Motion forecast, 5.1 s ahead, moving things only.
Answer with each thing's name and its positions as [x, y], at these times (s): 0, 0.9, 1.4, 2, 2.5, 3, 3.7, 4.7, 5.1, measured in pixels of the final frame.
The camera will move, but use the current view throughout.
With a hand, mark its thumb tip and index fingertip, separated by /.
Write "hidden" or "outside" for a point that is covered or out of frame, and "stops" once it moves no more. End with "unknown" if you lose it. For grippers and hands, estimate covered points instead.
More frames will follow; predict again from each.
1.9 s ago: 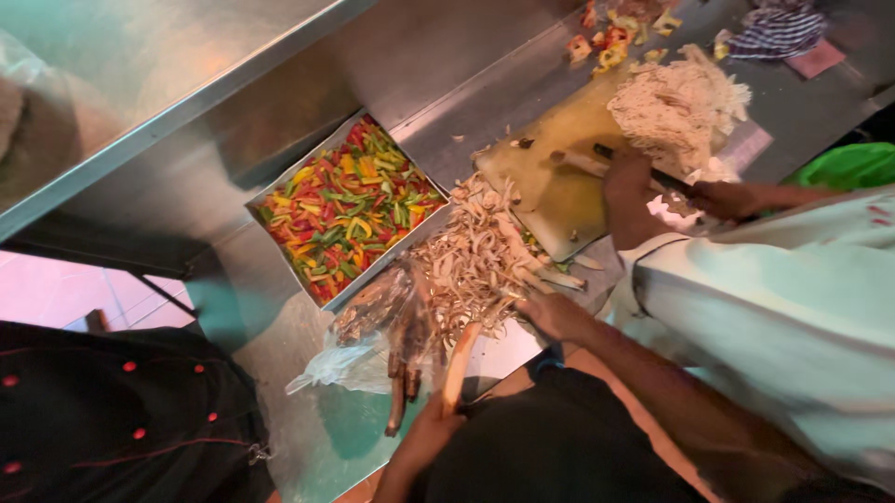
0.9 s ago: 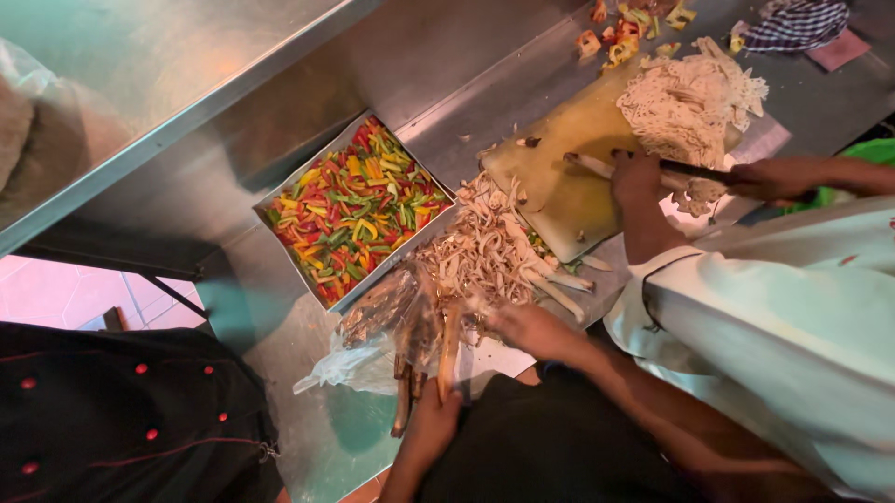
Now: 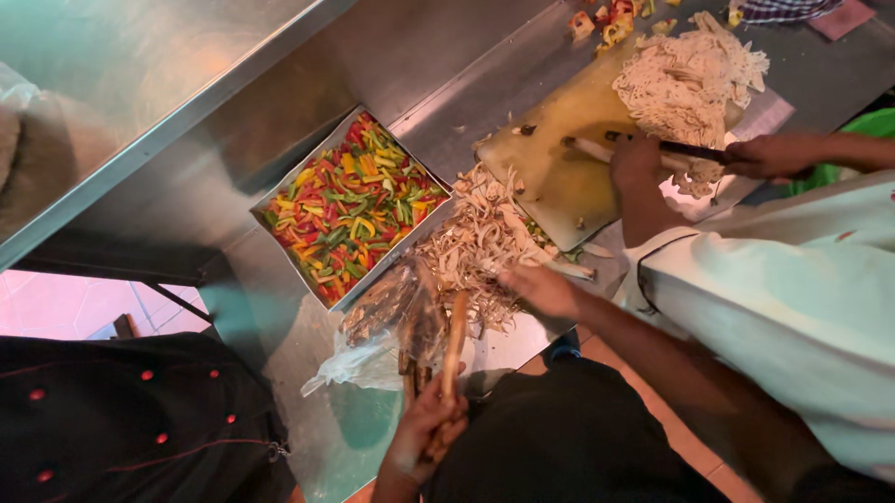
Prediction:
long pale root vegetable: [450, 366] [460, 391] [408, 359] [424, 305] [425, 301] [413, 293] [415, 303] [445, 326] [446, 337]
metal vegetable peeler with dark handle: [503, 275] [481, 341] [509, 302] [490, 322] [520, 284] [485, 300] [472, 304] [476, 341] [463, 356]
left hand: [454, 407]/[464, 374] [463, 410]/[472, 377] [445, 375]/[436, 370] [465, 310]/[448, 309] [461, 317]/[447, 312] [452, 303]/[442, 301] [452, 302]/[443, 305] [471, 358]/[472, 340] [474, 364]/[467, 337]
right hand: [499, 277]/[503, 286] [481, 347]/[488, 348] [510, 309]/[521, 303] [493, 333]/[492, 312] [514, 295]/[520, 297] [489, 312]/[491, 292] [483, 321]/[482, 298] [479, 347]/[489, 342] [473, 364]/[486, 353]

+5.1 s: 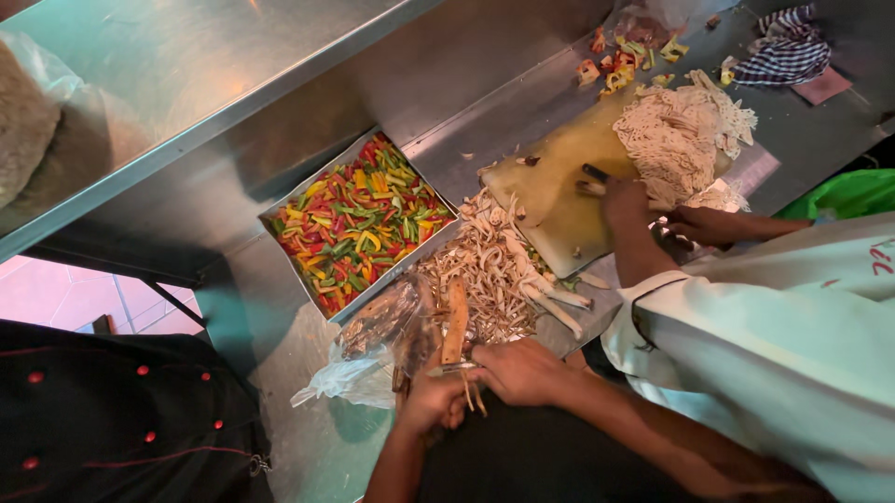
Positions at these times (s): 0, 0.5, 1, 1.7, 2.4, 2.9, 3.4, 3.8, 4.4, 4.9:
long pale root vegetable: [452, 347] [454, 358] [455, 378] [468, 387] [460, 394] [449, 382] [458, 362] [454, 384] [451, 395] [446, 390]
metal vegetable peeler with dark handle: [467, 366] [520, 289] [489, 318] [522, 285] [512, 299] [509, 304] [463, 376] [510, 297] [511, 292] [520, 294]
left hand: [478, 375]/[471, 348] [475, 391]/[472, 360] [473, 409]/[474, 378] [474, 434]/[484, 393] [468, 437]/[479, 401] [463, 415]/[463, 388] [472, 397]/[469, 392] [466, 419]/[465, 395] [456, 438]/[459, 414] [454, 431]/[453, 405]
right hand: [477, 375]/[490, 366] [516, 298]/[528, 305] [493, 323]/[505, 325] [524, 301]/[526, 299] [517, 304]/[512, 304] [516, 309]/[524, 314] [474, 385]/[484, 377] [512, 303]/[526, 312] [517, 300]/[523, 306] [524, 297]/[533, 310]

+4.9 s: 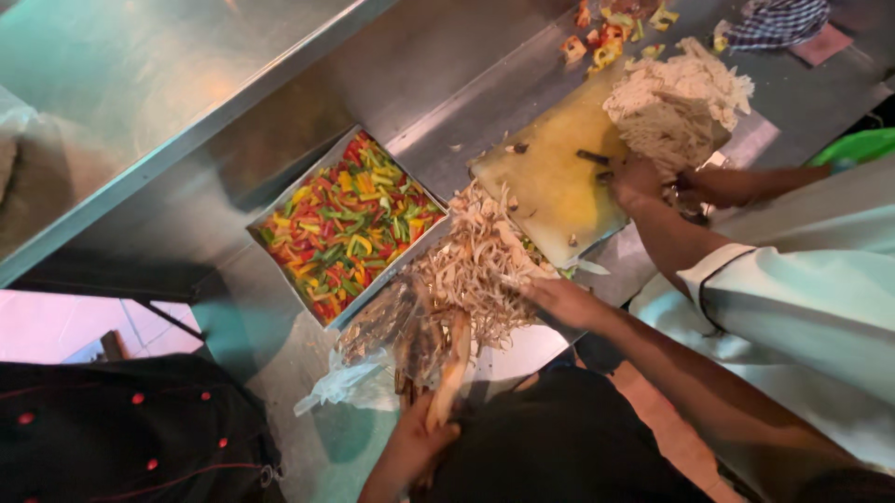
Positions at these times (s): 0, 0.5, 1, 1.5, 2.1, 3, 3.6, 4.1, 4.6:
long pale root vegetable: [447, 386] [456, 355] [451, 368] [454, 374] [444, 377] [439, 387] [415, 323] [440, 321] [450, 329]
metal vegetable peeler with dark handle: [517, 285] [456, 362] [476, 314] [475, 324] [472, 338] [514, 280] [483, 328] [506, 307] [520, 305]
left hand: [458, 427]/[456, 401] [462, 382]/[461, 375] [459, 391]/[460, 370] [461, 398]/[460, 372] [444, 413]/[444, 393] [443, 412]/[434, 383] [449, 328]/[448, 325] [470, 340]/[469, 343] [463, 349]/[462, 346]
right hand: [521, 288]/[532, 300] [464, 378]/[473, 373] [481, 321]/[501, 320] [479, 339]/[495, 336] [481, 341]/[492, 340] [507, 275]/[520, 286] [502, 339]/[489, 317] [506, 322]/[509, 304] [511, 321]/[530, 320]

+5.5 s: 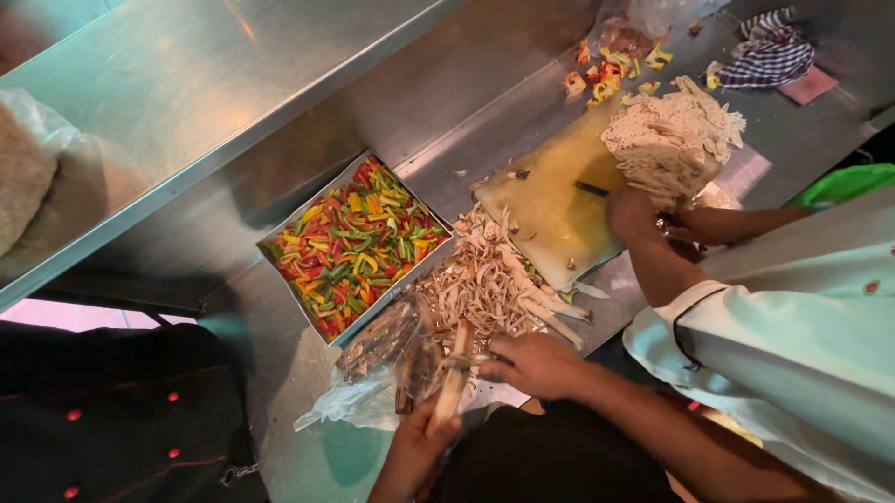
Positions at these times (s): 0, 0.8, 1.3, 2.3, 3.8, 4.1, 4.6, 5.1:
long pale root vegetable: [450, 391] [437, 409] [434, 412] [399, 359] [430, 324] [430, 320] [482, 370] [466, 387]
metal vegetable peeler with dark handle: [475, 361] [492, 324] [513, 294] [489, 342] [498, 315] [491, 331] [534, 318] [486, 345]
left hand: [457, 427]/[452, 402] [438, 448]/[443, 418] [436, 453]/[434, 417] [429, 363]/[427, 360] [447, 334]/[449, 328] [451, 333]/[453, 324] [471, 381]/[466, 333] [481, 398]/[483, 369]
right hand: [486, 369]/[499, 359] [505, 327]/[509, 327] [507, 305]/[521, 310] [500, 357]/[499, 335] [477, 340]/[491, 340] [475, 370]/[477, 343] [527, 358]/[524, 355] [499, 362]/[507, 357]

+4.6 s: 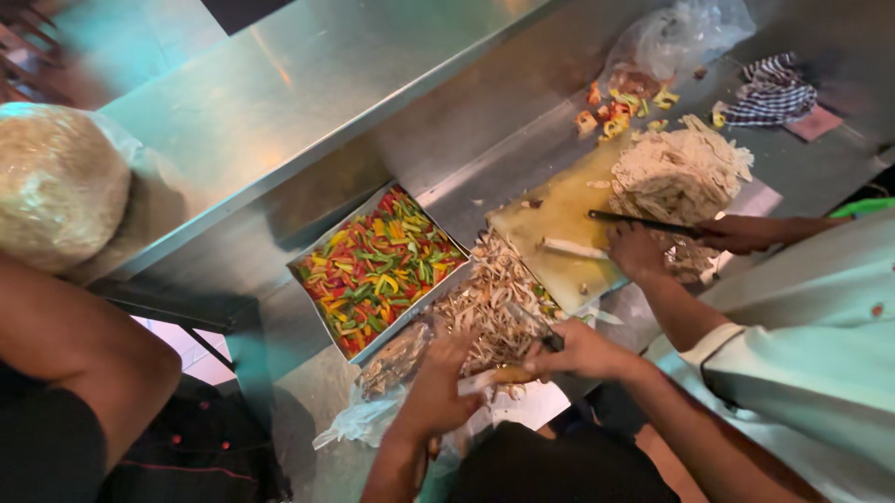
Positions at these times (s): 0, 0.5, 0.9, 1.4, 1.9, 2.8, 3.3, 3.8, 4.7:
long pale root vegetable: [489, 379] [475, 397] [470, 413] [446, 430] [441, 435] [454, 421] [445, 434] [444, 426] [455, 412]
metal vegetable peeler with dark handle: [540, 330] [494, 356] [482, 385] [484, 358] [507, 335] [457, 415] [478, 385] [490, 366] [466, 401]
left hand: [479, 389]/[474, 343] [489, 407]/[491, 380] [482, 418]/[482, 396] [459, 443]/[459, 401] [452, 453]/[456, 410] [469, 433]/[468, 412] [462, 444]/[462, 397] [465, 436]/[461, 404] [462, 431]/[457, 407]
right hand: [533, 368]/[531, 365] [507, 372]/[515, 369] [489, 395]/[496, 388] [502, 371]/[513, 370] [514, 344]/[517, 342] [472, 420]/[477, 409] [494, 391]/[505, 387] [494, 375]/[498, 368] [476, 407]/[483, 402]

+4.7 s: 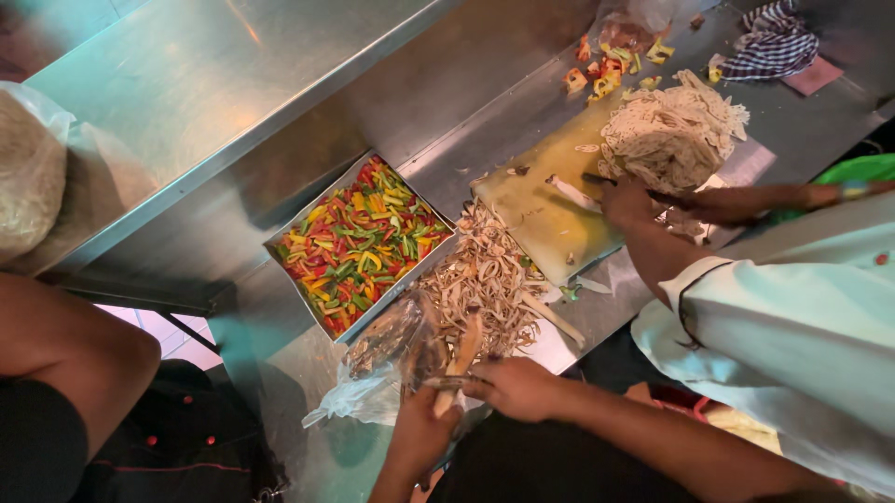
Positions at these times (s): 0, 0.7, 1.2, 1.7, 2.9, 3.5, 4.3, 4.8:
long pale root vegetable: [447, 394] [440, 390] [439, 379] [457, 386] [446, 382] [461, 379] [421, 360] [464, 324]
metal vegetable peeler with dark handle: [459, 383] [479, 322] [477, 319] [489, 317] [502, 304] [491, 328] [504, 305] [504, 327]
left hand: [455, 413]/[449, 389] [454, 395]/[449, 370] [454, 378]/[446, 356] [469, 391]/[459, 362] [456, 388]/[441, 363] [468, 384]/[456, 359] [449, 358]/[442, 363] [495, 330]/[488, 320]
right hand: [468, 389]/[476, 383] [485, 335]/[503, 324] [478, 323]/[478, 322] [489, 331]/[509, 322] [512, 314]/[517, 305] [492, 340]/[504, 341] [509, 318]/[519, 308] [509, 347]/[503, 325]

